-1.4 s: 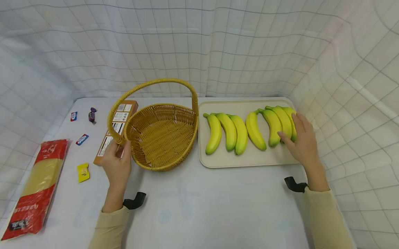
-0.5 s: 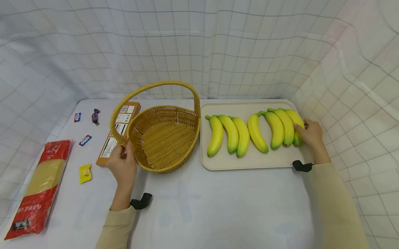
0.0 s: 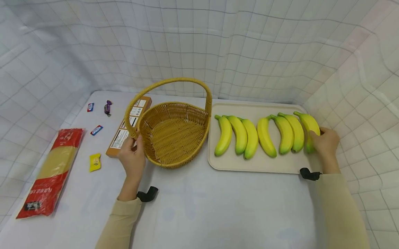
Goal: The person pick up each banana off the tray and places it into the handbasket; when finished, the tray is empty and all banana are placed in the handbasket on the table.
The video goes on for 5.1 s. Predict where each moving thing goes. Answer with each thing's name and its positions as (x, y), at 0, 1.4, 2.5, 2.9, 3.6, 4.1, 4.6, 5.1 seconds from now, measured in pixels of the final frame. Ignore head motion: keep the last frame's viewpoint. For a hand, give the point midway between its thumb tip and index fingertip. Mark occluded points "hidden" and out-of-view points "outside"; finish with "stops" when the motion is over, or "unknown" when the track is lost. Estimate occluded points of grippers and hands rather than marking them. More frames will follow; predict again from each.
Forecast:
yellow banana with green tips: (312, 127) (179, 119) (187, 121) stops
yellow banana with green tips: (297, 130) (297, 130) (297, 130) (297, 130) (296, 128) (296, 127) (276, 124) (193, 122)
right hand: (306, 130) (178, 122) (242, 118) (302, 119) (294, 126) (294, 127) (274, 125) (191, 122)

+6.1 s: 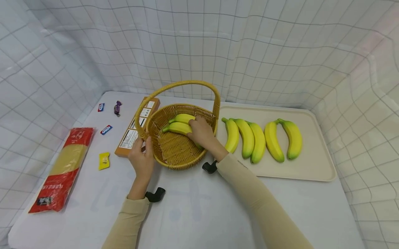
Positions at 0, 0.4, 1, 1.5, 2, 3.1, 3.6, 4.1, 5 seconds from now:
yellow banana with green tips: (183, 129) (187, 129) (191, 131) stops
yellow banana with green tips: (294, 138) (294, 138) (294, 138) (294, 138) (296, 135) (284, 133) (215, 132) (179, 131) (178, 137)
right hand: (181, 129) (185, 126) (279, 124) (298, 127) (290, 133) (280, 134) (211, 130) (176, 130) (173, 135)

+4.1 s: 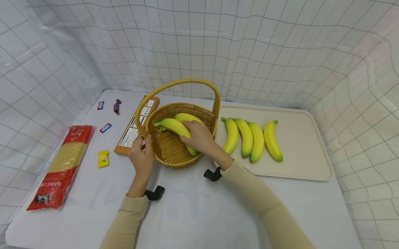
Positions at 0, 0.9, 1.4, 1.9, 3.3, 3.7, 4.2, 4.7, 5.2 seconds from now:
yellow banana with green tips: (179, 129) (178, 135) (184, 137) stops
yellow banana with green tips: (271, 141) (271, 141) (271, 141) (271, 141) (270, 138) (229, 140) (170, 138) (167, 146) (167, 147)
right hand: (175, 129) (173, 134) (211, 128) (276, 129) (265, 140) (229, 147) (171, 143) (167, 150) (169, 144)

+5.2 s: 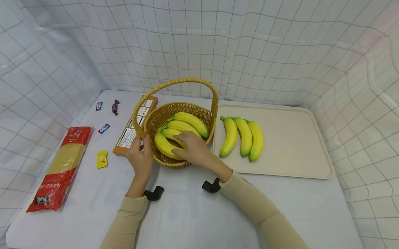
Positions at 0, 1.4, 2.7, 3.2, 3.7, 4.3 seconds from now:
yellow banana with green tips: (257, 140) (259, 140) (235, 133) (191, 116) (185, 113) (186, 113)
right hand: (167, 144) (253, 131) (227, 129) (189, 114) (187, 113) (187, 117)

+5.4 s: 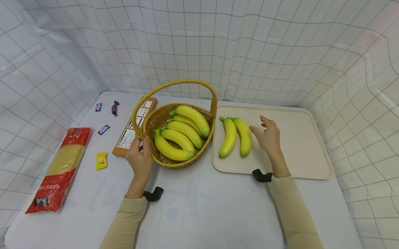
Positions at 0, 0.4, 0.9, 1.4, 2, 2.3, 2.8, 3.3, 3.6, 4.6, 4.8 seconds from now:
yellow banana with green tips: (244, 136) (244, 136) (246, 134) (250, 132) (194, 121) (184, 121) (183, 123) (189, 127) stops
right hand: (249, 122) (242, 128) (241, 132) (245, 131) (191, 121) (182, 122) (182, 125) (197, 128) (232, 119) (225, 131) (228, 132)

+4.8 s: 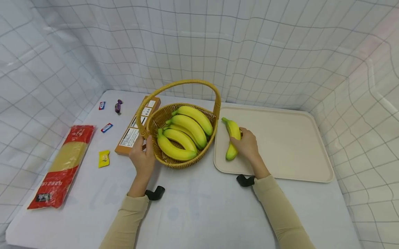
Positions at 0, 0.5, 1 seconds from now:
yellow banana with green tips: (234, 136) (246, 136) (205, 130)
right hand: (230, 133) (240, 131) (200, 124)

